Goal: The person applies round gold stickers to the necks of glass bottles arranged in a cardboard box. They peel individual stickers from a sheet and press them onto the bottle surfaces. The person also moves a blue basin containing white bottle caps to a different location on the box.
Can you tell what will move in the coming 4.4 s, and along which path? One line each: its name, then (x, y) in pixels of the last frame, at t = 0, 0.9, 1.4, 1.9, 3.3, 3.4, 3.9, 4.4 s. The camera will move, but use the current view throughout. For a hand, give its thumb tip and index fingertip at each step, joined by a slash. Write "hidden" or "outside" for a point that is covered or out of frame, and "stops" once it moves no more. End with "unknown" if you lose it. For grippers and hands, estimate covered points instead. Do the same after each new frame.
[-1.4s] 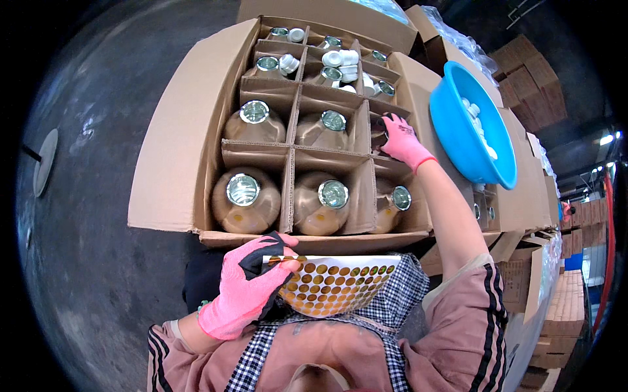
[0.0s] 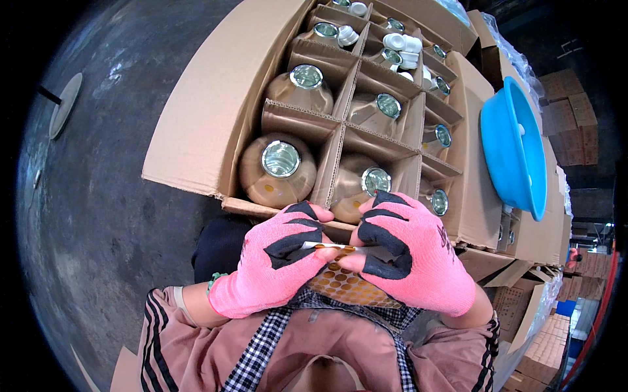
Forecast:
sheet of round gold stickers: (343, 279) (333, 275) (357, 264) (359, 280) (330, 243) (326, 242) (330, 237) (306, 239)
round gold sticker: (348, 249) hidden hidden hidden (364, 120) (364, 120) hidden hidden
left hand: (329, 255)/(329, 244) (325, 257)/(321, 247) (320, 230)/(321, 231) (326, 256)/(324, 242) (316, 239)/(318, 225) (312, 235)/(315, 223) (272, 216)/(284, 211) (254, 221)/(263, 218)
right hand: (353, 261)/(365, 245) (361, 262)/(355, 250) (432, 145)/(442, 136) (380, 121)/(375, 111) (346, 237)/(347, 225) (348, 235)/(343, 224) (338, 114)/(333, 104) (307, 108)/(300, 98)

